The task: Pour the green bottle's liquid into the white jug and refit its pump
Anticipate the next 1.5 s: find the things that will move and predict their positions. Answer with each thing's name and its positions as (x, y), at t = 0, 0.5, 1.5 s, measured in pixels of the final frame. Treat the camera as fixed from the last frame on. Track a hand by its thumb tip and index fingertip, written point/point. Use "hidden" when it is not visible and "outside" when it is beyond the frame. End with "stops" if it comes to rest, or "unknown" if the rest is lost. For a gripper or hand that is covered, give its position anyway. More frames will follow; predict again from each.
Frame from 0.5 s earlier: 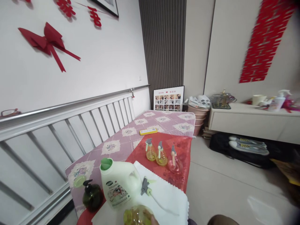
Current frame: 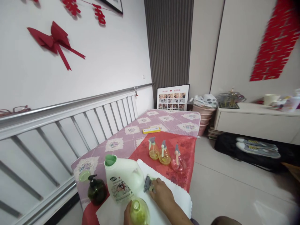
grey spray nozzle with tube: (149, 184) (155, 167) (152, 177)
right hand: (152, 193)/(150, 186) (153, 173)/(152, 171) (141, 188)/(143, 179)

